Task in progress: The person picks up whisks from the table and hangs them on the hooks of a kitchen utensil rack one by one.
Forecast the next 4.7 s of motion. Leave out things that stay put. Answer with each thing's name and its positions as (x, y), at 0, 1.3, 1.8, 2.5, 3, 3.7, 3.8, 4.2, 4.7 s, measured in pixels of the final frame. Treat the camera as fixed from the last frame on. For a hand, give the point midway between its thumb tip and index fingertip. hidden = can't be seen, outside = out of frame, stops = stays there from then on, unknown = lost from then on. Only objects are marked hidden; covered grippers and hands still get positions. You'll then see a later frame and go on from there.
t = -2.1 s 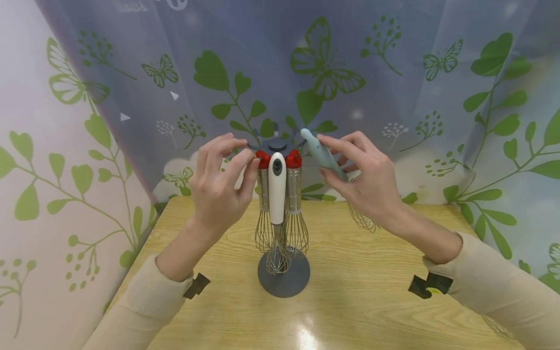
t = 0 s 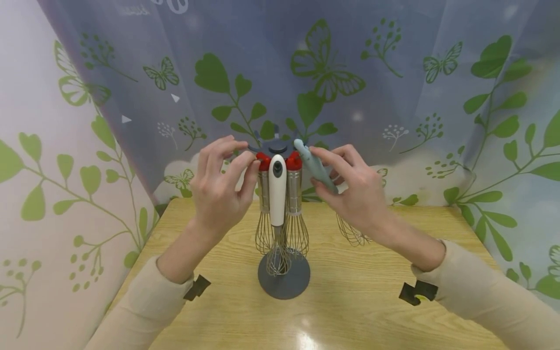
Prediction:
light blue handled whisk: (326, 182) (310, 187) (305, 187) stops
right hand: (312, 167) (307, 169) (304, 169) (304, 171) (305, 172) (311, 162) (311, 159) (311, 151) (306, 147)

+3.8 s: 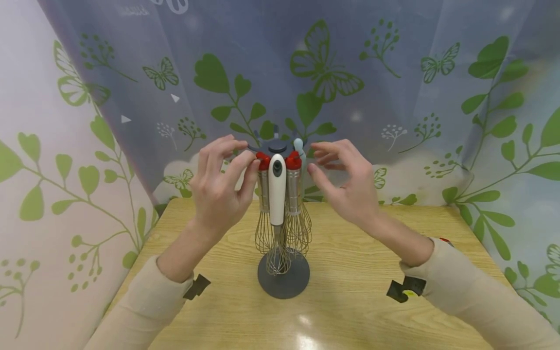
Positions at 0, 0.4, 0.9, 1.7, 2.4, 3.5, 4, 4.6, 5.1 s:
light blue handled whisk: (302, 189) (302, 189) (302, 189) (302, 189) (306, 192) (306, 200) (305, 202) stops
left hand: (254, 158) (255, 159) (254, 159) (254, 159) (255, 158) (254, 153) (255, 151) (250, 150) (268, 160)
right hand: (310, 158) (310, 150) (305, 146) (305, 147) (309, 150) (309, 158) stops

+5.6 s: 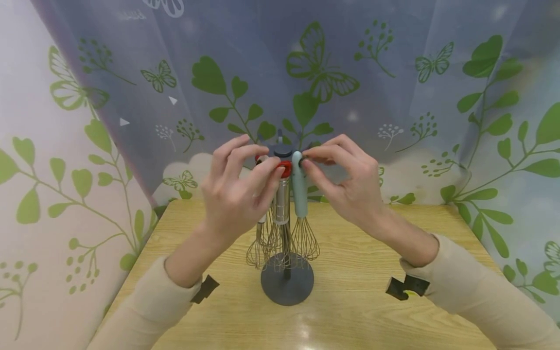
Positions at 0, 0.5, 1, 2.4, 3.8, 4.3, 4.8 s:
right hand: (304, 162) (327, 171) (351, 176) (401, 206) (436, 219) (443, 228) (446, 236)

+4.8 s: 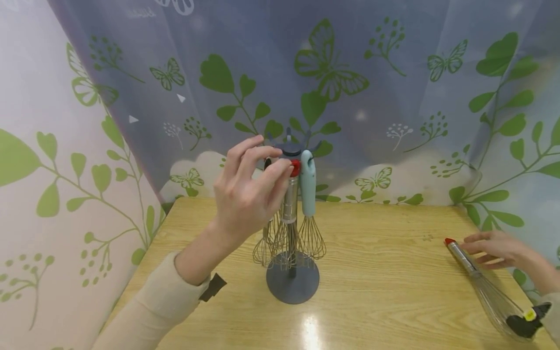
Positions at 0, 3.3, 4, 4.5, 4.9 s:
steel whisk with red cap: (478, 277) (471, 269) (456, 260) (441, 252) (429, 249)
right hand: (455, 237) (447, 241) (433, 230) (418, 224) (406, 221)

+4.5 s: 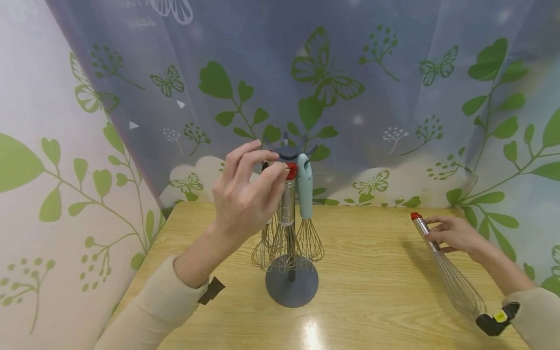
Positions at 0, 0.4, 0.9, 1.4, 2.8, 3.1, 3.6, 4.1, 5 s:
steel whisk with red cap: (438, 254) (426, 251) (411, 245) (400, 240) (365, 224) (361, 219) (356, 212) (352, 208) (343, 199)
right hand: (415, 226) (404, 223) (392, 216) (384, 211) (356, 197) (353, 194) (348, 187) (345, 183) (334, 174)

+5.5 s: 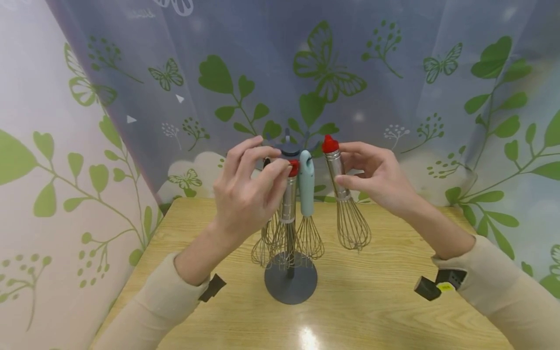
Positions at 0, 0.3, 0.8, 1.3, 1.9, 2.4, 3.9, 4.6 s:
steel whisk with red cap: (343, 193) (342, 192) (349, 190) (352, 189) (347, 192) (340, 194) (319, 191) (317, 189)
right hand: (331, 167) (328, 167) (331, 165) (330, 167) (326, 170) (322, 174) (312, 176) (310, 175)

